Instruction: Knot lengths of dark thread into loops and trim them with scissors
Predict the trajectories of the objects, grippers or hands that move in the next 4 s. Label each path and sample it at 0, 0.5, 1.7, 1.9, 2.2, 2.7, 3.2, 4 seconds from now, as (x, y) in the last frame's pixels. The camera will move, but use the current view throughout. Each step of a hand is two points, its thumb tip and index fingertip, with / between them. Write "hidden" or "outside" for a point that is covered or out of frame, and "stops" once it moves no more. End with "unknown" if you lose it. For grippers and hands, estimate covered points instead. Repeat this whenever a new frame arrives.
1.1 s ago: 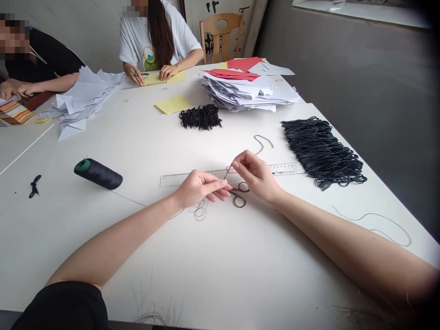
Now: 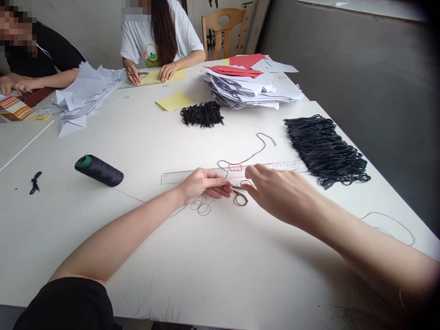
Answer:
metal scissors: (239, 193) (235, 184) (238, 199) (238, 199) (237, 199) (237, 214) (233, 209) (233, 209)
left hand: (231, 179)/(230, 187) (226, 175)/(228, 183) (227, 175)/(227, 182) (225, 175)/(227, 182) (226, 175)/(228, 182) (224, 171)/(227, 178) (221, 169)/(219, 183) (225, 170)/(225, 184)
right hand: (246, 184)/(251, 180) (262, 195)/(250, 195) (233, 215)/(257, 213) (231, 213)/(254, 215) (232, 213)/(252, 215) (247, 213)/(244, 213) (225, 183)/(223, 186) (225, 180)/(227, 189)

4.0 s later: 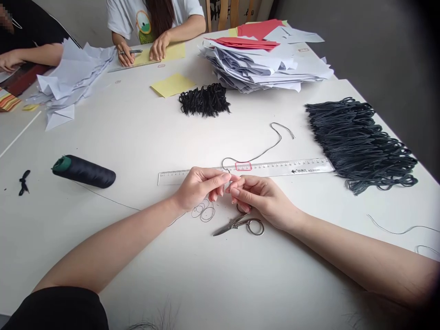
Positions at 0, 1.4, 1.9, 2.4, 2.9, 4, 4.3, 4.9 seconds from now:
length of black cord: (260, 153) (260, 154) (262, 154) (262, 155) (262, 156) (250, 161) (255, 164) (255, 164)
left hand: (231, 175)/(230, 191) (231, 179)/(232, 190) (232, 179)/(235, 186) (224, 173)/(226, 183) (227, 173)/(227, 180) (178, 171)/(180, 157) (192, 181)/(196, 170) (207, 188)/(213, 183)
right hand: (231, 189)/(233, 198) (231, 190)/(232, 198) (231, 189)/(233, 196) (226, 215)/(220, 210) (214, 204)/(221, 205) (224, 211)/(223, 212) (225, 199)/(218, 199) (221, 197)/(217, 197)

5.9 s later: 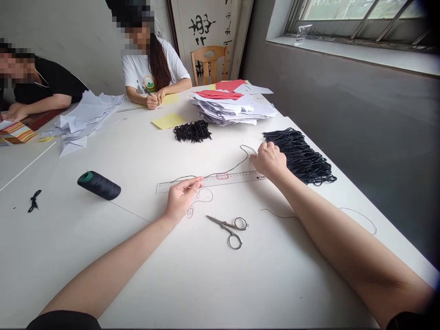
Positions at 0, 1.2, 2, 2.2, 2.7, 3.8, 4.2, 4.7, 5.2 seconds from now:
length of black cord: (229, 171) (219, 207) (216, 205) (216, 204) (216, 204) (215, 201) (215, 201) (214, 201) (213, 198)
left hand: (201, 183)/(202, 178) (206, 175)/(204, 182) (208, 178)/(205, 186) (209, 179)/(207, 186) (211, 180)/(209, 186) stops
right hand: (252, 153)/(259, 149) (220, 162)/(212, 170) (211, 177)/(213, 183) stops

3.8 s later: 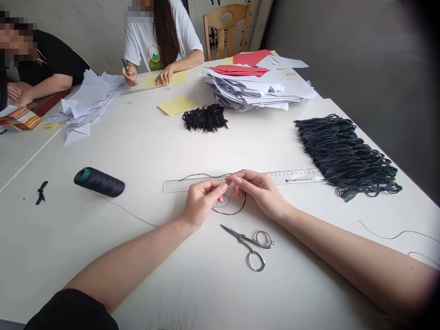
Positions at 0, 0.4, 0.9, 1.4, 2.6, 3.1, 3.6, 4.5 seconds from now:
length of black cord: (234, 214) (234, 213) (233, 213) (231, 209) (232, 208) (232, 208) (232, 208) (229, 182)
left hand: (227, 185)/(228, 192) (224, 182)/(225, 190) (227, 185)/(228, 191) (226, 182)/(227, 189) (230, 184)/(236, 193) (232, 188)/(229, 207) (232, 188)/(234, 200) (224, 180)/(221, 190)
right hand: (233, 179)/(227, 183) (232, 180)/(231, 185) (231, 183)/(231, 188) (232, 180)/(230, 185) (232, 181)/(226, 185) (231, 184)/(226, 190) (231, 184)/(227, 190) (258, 148)/(266, 157)

